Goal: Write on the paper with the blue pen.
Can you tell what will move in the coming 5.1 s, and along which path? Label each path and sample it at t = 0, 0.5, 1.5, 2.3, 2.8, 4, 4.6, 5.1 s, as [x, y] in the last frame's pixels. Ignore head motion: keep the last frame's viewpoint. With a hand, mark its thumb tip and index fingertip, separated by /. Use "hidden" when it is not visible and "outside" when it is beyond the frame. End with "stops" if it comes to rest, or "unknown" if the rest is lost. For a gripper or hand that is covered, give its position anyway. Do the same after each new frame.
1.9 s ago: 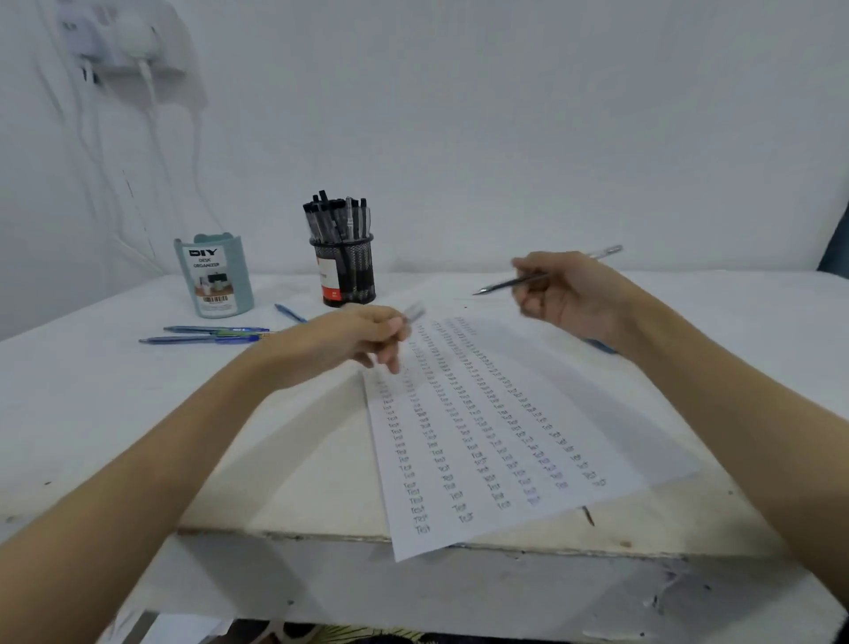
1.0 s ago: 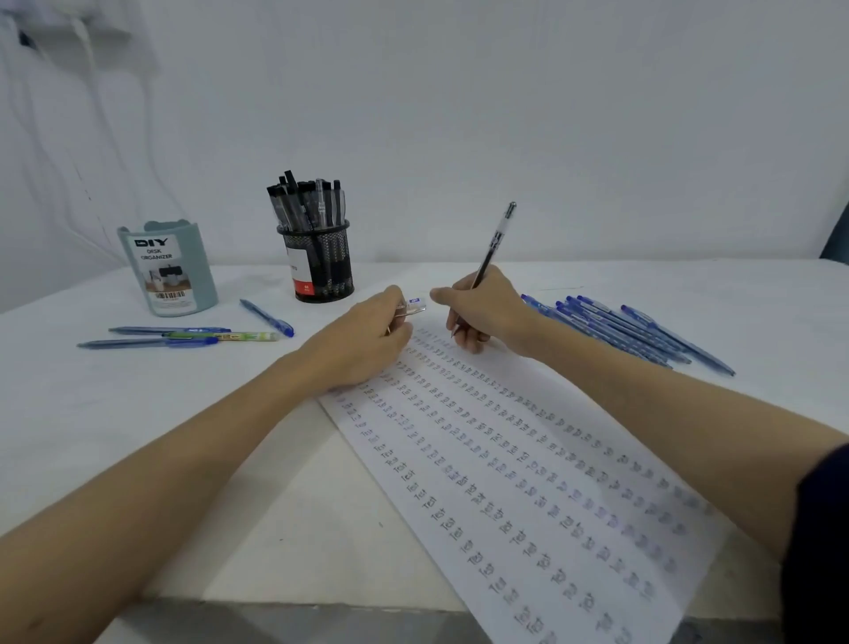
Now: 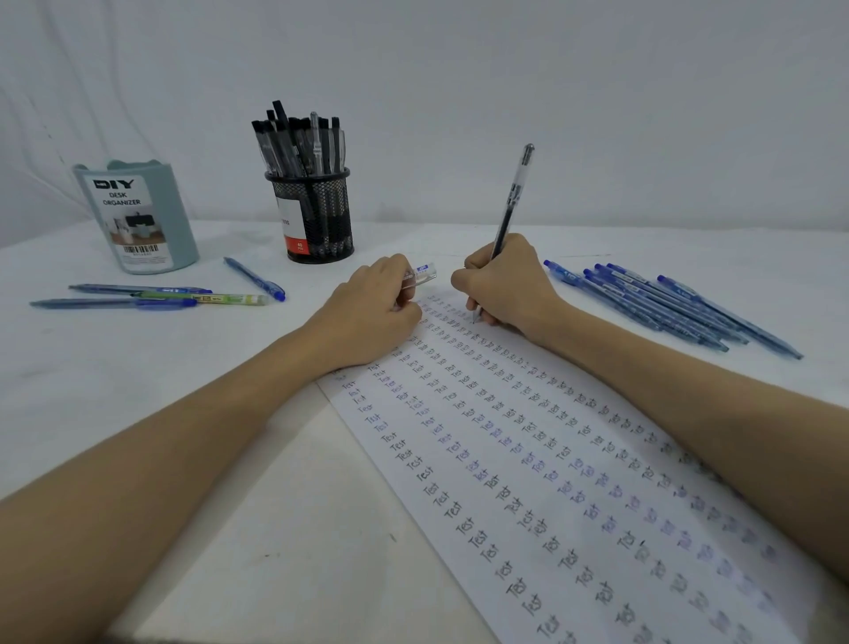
clear gel pen with dark ink: [504, 228] [505, 229] [545, 224] [532, 231] [513, 231] hidden [643, 322] [643, 322]
clear pen cap: [421, 275] [421, 274] [420, 276] [427, 273] [447, 274] hidden hidden hidden
sheet of paper with handwriting: [544, 465] [544, 465] [544, 465] [544, 465] [544, 465] [544, 465] [486, 449] [449, 405]
left hand: [414, 297]/[408, 296] [413, 297]/[406, 295] [418, 290]/[405, 295] [433, 276]/[427, 289] [456, 274]/[445, 306] [493, 338]/[497, 309] [181, 342]/[199, 333] [167, 342]/[187, 331]
right hand: [465, 280]/[479, 282] [469, 276]/[480, 279] [477, 251]/[489, 266] [484, 207]/[482, 243] [461, 240]/[460, 262] [618, 293]/[629, 300] [310, 260]/[328, 278] [301, 262]/[300, 258]

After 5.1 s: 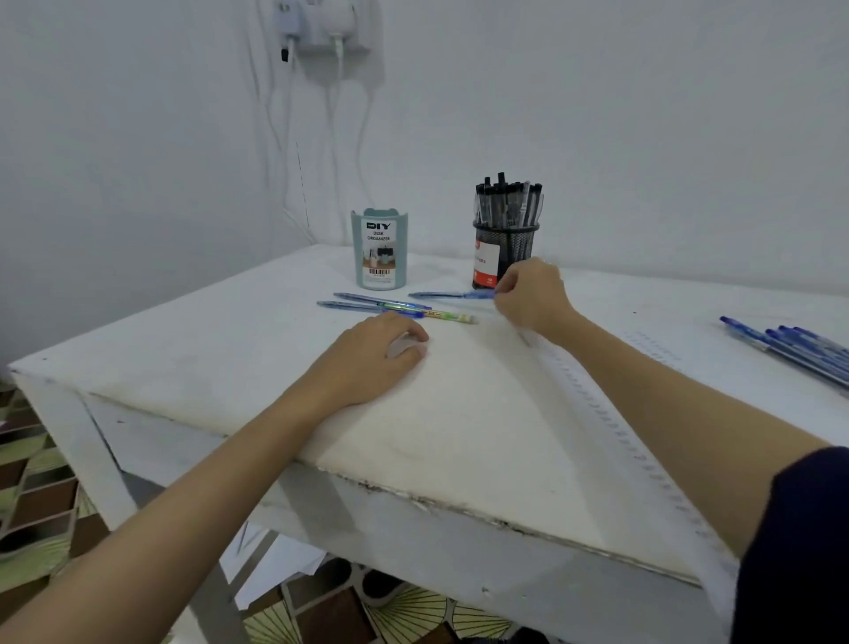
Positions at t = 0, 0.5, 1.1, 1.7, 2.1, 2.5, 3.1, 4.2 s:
sheet of paper with handwriting: [624, 432] [732, 461] stops
blue ballpoint pen: [454, 295] [687, 258] [815, 352] [726, 287] [730, 291] [718, 285] stops
left hand: [422, 341]/[427, 336] [450, 343]/[455, 341] [659, 375]/[660, 366] [620, 353]/[627, 342] [634, 352]/[633, 337] stops
right hand: [502, 294]/[498, 291] [690, 201]/[690, 198] outside/[803, 260] [704, 289]/[696, 293] [667, 309]/[658, 316] [646, 298]/[667, 326] [671, 326]/[694, 323] [673, 325]/[696, 321]

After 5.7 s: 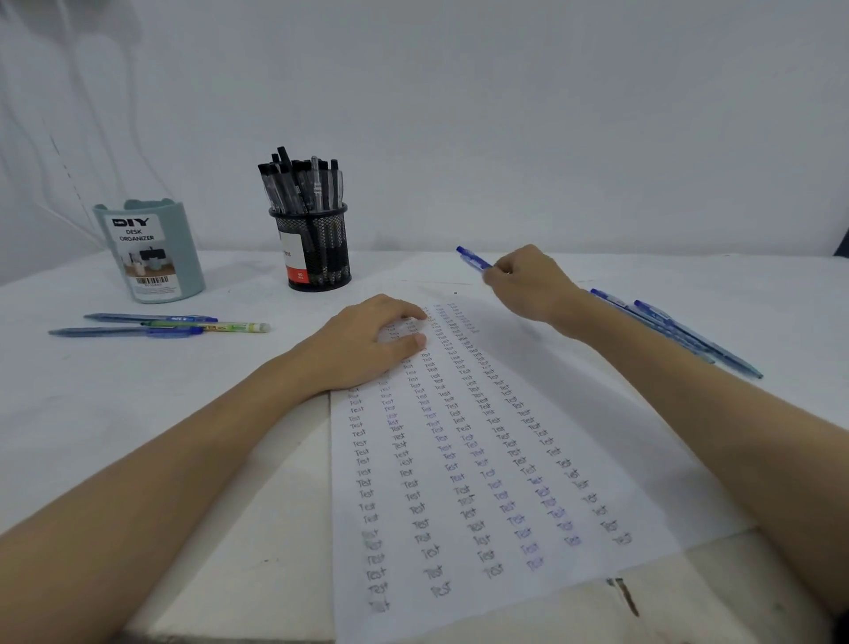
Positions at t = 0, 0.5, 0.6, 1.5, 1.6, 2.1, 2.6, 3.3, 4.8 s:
blue ballpoint pen: [507, 276] [577, 325] [584, 324] hidden hidden hidden hidden hidden hidden
green patterned pen: [210, 327] [210, 327] [210, 327] [202, 327] [199, 327] [381, 252] [567, 244] [491, 266] [492, 267]
left hand: [427, 333]/[431, 313] [423, 331]/[426, 316] [423, 333]/[426, 316] [135, 365]/[150, 356] [136, 365]/[151, 356] [208, 359]/[223, 354] [412, 373]/[412, 346] [426, 339]/[434, 329] [422, 340]/[433, 329]
right hand: [494, 271]/[499, 302] [576, 313]/[571, 315] [581, 320]/[585, 321] [257, 316]/[263, 306] [265, 316]/[268, 311] [419, 196]/[421, 214] [501, 266]/[506, 269] [467, 290]/[472, 305] [470, 294]/[475, 304]

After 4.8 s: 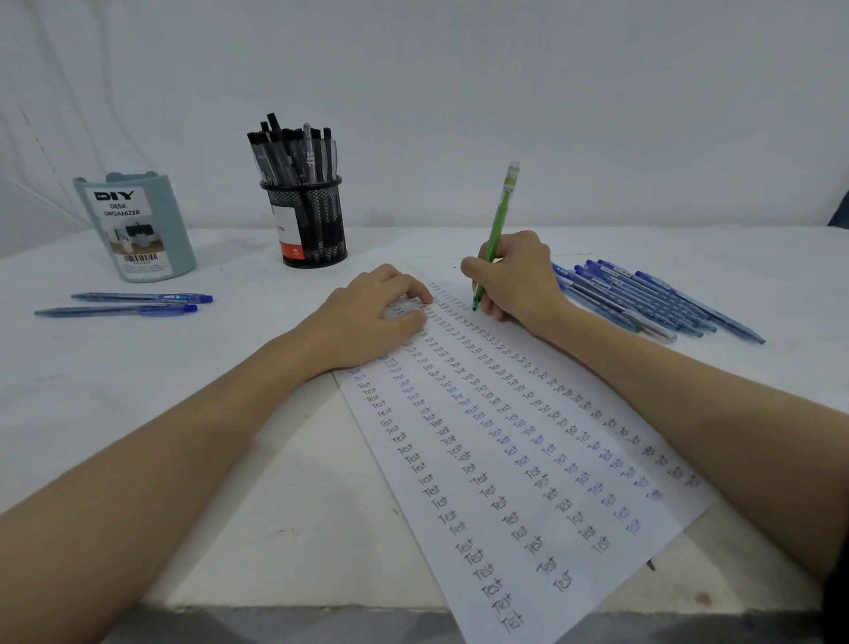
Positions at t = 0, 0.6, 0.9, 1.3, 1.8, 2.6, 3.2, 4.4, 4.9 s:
sheet of paper with handwriting: [511, 428] [511, 428] [511, 428] [511, 428] hidden hidden hidden hidden [440, 409]
green patterned pen: [496, 236] [508, 229] [602, 199] outside hidden hidden hidden hidden hidden
blue ballpoint pen: [117, 311] [117, 311] [117, 311] [117, 311] [117, 311] [117, 311] [117, 311] [117, 311] [166, 252]
left hand: [425, 313]/[434, 303] [434, 314]/[434, 305] [503, 292]/[511, 288] outside outside outside outside [85, 353]/[104, 343] [78, 356]/[101, 350]
right hand: [472, 267]/[477, 276] [482, 260]/[484, 269] [542, 229]/[564, 253] outside outside outside outside [184, 298]/[186, 295] [183, 206]/[191, 203]

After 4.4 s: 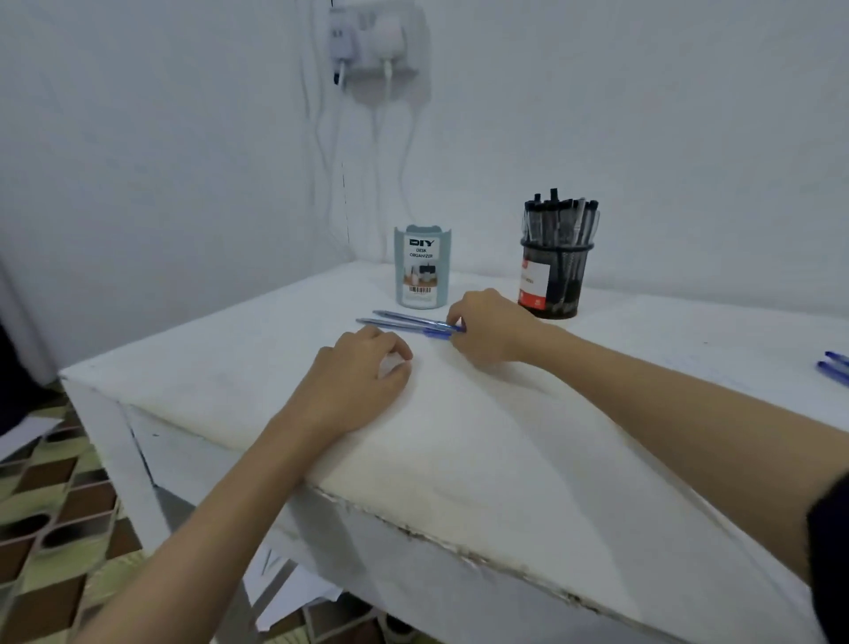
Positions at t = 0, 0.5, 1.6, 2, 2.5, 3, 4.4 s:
sheet of paper with handwriting: hidden [760, 490] [827, 502] stops
blue ballpoint pen: [405, 328] [480, 293] [825, 267] [807, 319] [825, 327] [817, 317] [812, 315]
left hand: [406, 358]/[410, 353] [403, 359]/[410, 358] [706, 359]/[717, 357] [688, 357]/[693, 343] stops
right hand: [460, 329]/[454, 326] [503, 260]/[506, 258] outside/[775, 294] [759, 294]/[774, 311] [755, 297]/[751, 336] [733, 353]/[784, 352] [745, 355]/[784, 349]

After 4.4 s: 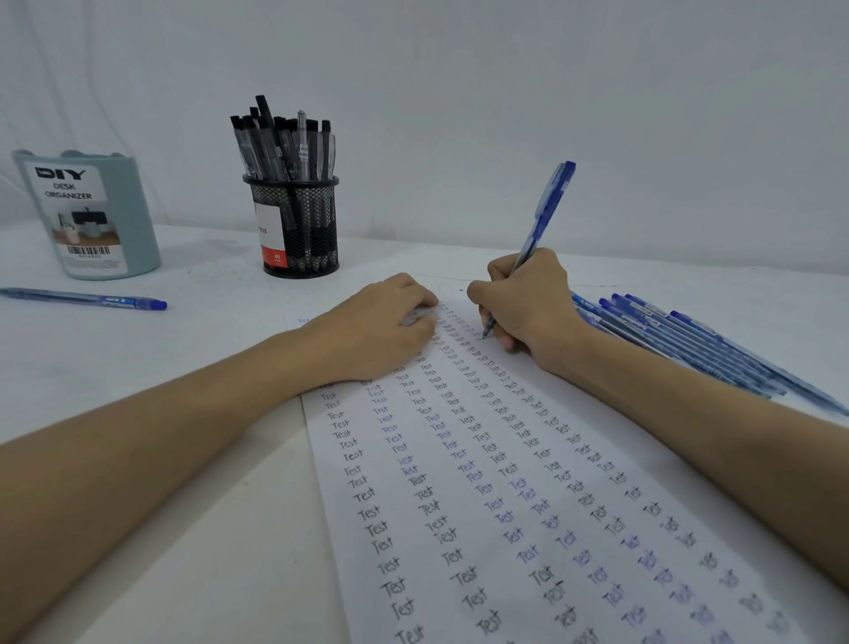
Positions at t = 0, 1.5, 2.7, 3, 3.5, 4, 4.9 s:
sheet of paper with handwriting: [517, 485] [517, 485] [517, 485] [517, 485] [413, 452] [516, 482] [516, 482]
blue ballpoint pen: [531, 247] [556, 268] hidden hidden hidden hidden hidden
blue ballpoint pen: [82, 299] [82, 299] [82, 299] [82, 299] [152, 266] [339, 228] [540, 280]
left hand: [436, 308]/[444, 296] [435, 311]/[443, 299] [171, 339]/[200, 331] [33, 352]/[66, 339] [26, 346]/[62, 337] [284, 279]/[315, 297] [435, 369]/[426, 345]
right hand: [487, 299]/[511, 288] [524, 250]/[529, 275] [256, 233]/[276, 258] [153, 293]/[162, 285] [216, 232]/[204, 239] [389, 128]/[385, 159] [564, 206]/[534, 204]

